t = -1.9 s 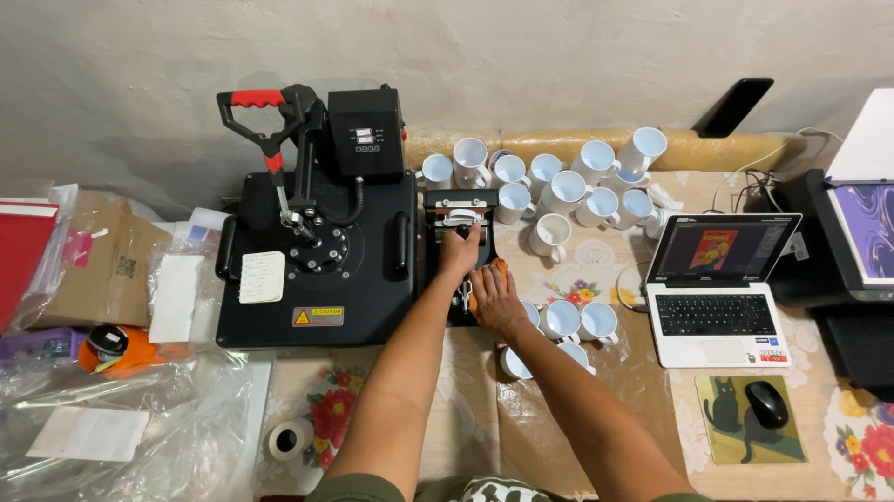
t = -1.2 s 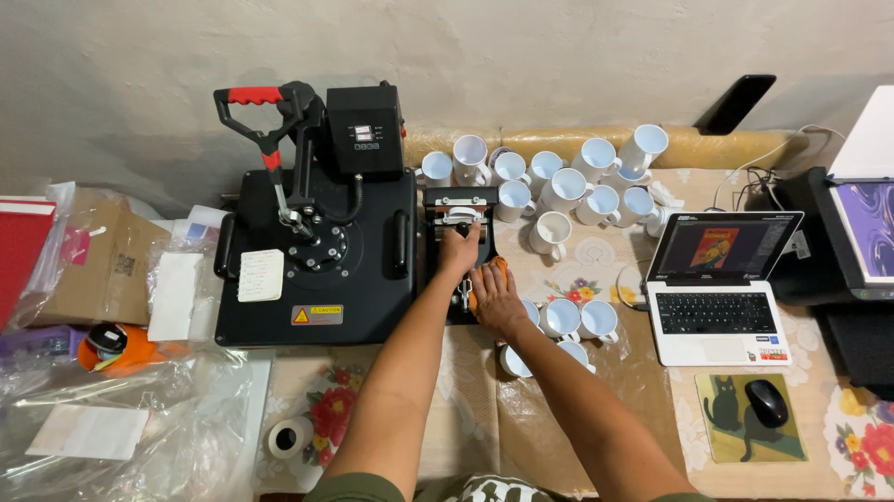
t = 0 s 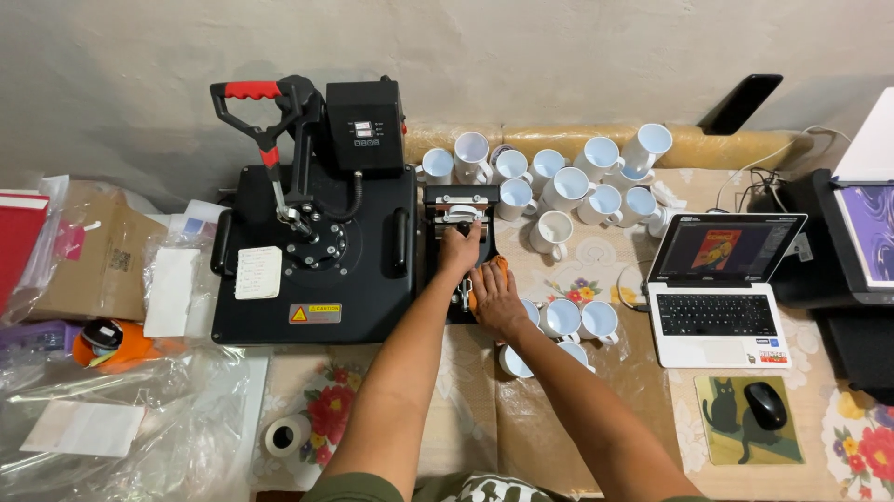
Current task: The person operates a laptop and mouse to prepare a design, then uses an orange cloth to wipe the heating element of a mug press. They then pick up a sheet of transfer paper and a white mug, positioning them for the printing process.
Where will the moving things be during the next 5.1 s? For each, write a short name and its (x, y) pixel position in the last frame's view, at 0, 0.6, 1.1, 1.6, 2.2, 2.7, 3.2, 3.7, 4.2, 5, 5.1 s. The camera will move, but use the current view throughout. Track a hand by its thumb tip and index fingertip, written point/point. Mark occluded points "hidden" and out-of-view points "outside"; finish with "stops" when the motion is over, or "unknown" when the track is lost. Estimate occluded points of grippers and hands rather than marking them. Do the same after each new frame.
orange cloth: (496, 266) (497, 267) (498, 270) (498, 288) (466, 216) (460, 216) (521, 238) (543, 315) (498, 378) (661, 417) (664, 412)
white mug: (461, 213) (461, 213) (461, 213) (461, 213) (459, 216) (457, 218) (502, 222) (520, 289) (472, 365) (644, 393) (645, 387)
black mug press lever: (462, 229) (464, 228) (472, 328) (469, 350) stops
brown protective sheet: hidden hidden hidden hidden hidden hidden hidden (506, 311) (453, 383) (412, 369) (412, 369)
left hand: (475, 223)/(472, 240) (480, 223)/(476, 238) (503, 322)/(482, 329) (474, 372)/(485, 368) (457, 405)/(460, 409) (442, 408)/(444, 419) (459, 411)/(458, 416) (496, 342)/(479, 311) (445, 345)/(446, 330) (447, 424)/(412, 425) (457, 430)/(421, 430)
right hand: (475, 317)/(472, 267) (475, 316)/(473, 267) (472, 312)/(472, 269) (499, 292)/(503, 271) (459, 225)/(465, 207) (459, 224)/(465, 214) (524, 234)/(533, 226) (552, 314)/(554, 297) (509, 381)/(510, 366) (661, 420)/(667, 405) (662, 414)/(667, 399)

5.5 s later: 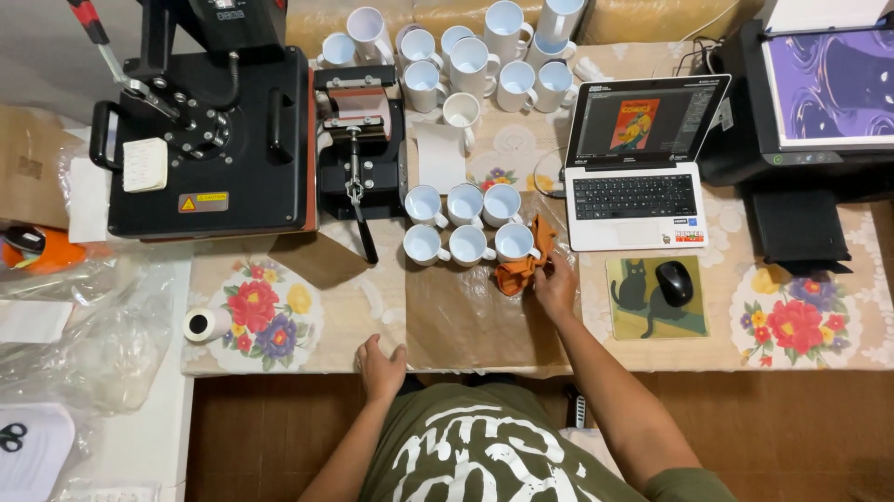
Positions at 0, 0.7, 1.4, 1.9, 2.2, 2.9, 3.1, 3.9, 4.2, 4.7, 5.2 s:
orange cloth: (527, 265) (526, 261) (533, 264) (531, 312) (511, 308) stops
brown protective sheet: (319, 261) (319, 261) (319, 261) (319, 261) (324, 262) (325, 289) (325, 263) (423, 274) (427, 278) (351, 276) (316, 276)
white paper sheet: (440, 156) (440, 156) (440, 156) (440, 156) (440, 156) (431, 156) (417, 140) (475, 242) (464, 214) (391, 216) (359, 214)
left hand: (403, 347)/(378, 336) (407, 347)/(386, 339) (402, 342)/(384, 337) (343, 295)/(330, 302) (326, 259)/(329, 272) (314, 295)/(321, 297) (312, 276)/(319, 263) (405, 274)/(391, 274) (399, 286)/(384, 247) (327, 282)/(318, 241) (284, 275)/(290, 265)
right hand: (538, 269)/(543, 253) (526, 269)/(538, 253) (538, 268)/(547, 259) (546, 309)/(549, 302) (522, 264)/(529, 264) (436, 132)/(426, 127) (439, 133)/(424, 123) (478, 182)/(473, 166) (441, 235)/(445, 203) (364, 263)/(362, 239) (339, 258)/(349, 246)

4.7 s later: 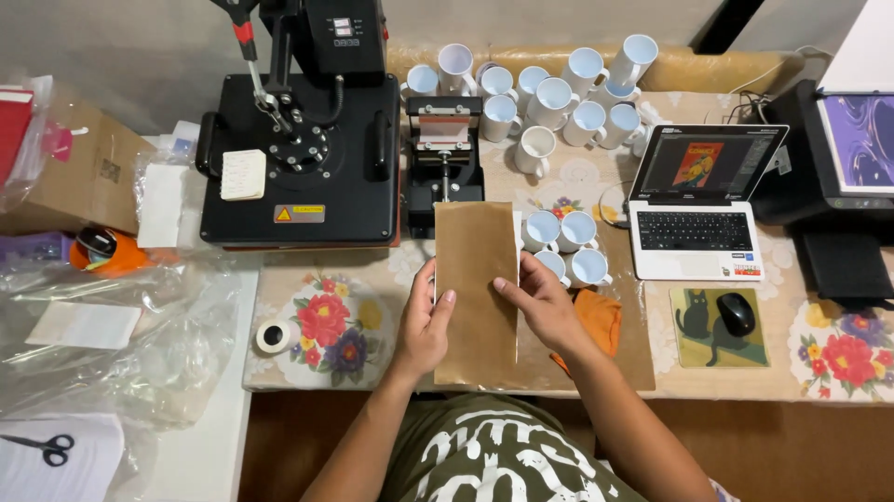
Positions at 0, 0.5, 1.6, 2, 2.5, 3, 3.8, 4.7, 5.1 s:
brown protective sheet: (475, 293) (456, 292) (465, 252) (457, 249) (441, 243) (440, 235) (489, 240) (487, 224) (473, 235)
white paper sheet: (517, 237) (495, 233) (515, 201) (506, 192) (481, 183) (475, 168) (533, 195) (525, 186) (509, 199)
left hand: (450, 298)/(441, 258) (425, 289)/(429, 279) (448, 232)/(459, 221) (440, 233)/(451, 224) (423, 228)/(430, 220) (422, 219)/(425, 211) (485, 210)/(488, 209) (483, 195)/(486, 199) (467, 211)/(468, 206)
right hand: (492, 281)/(488, 257) (470, 275)/(477, 263) (521, 238)/(517, 236) (528, 235)/(521, 243) (602, 463)/(602, 458) (614, 478)/(634, 485) (502, 213)/(506, 215) (563, 395)/(564, 397) (584, 397)/(588, 403)

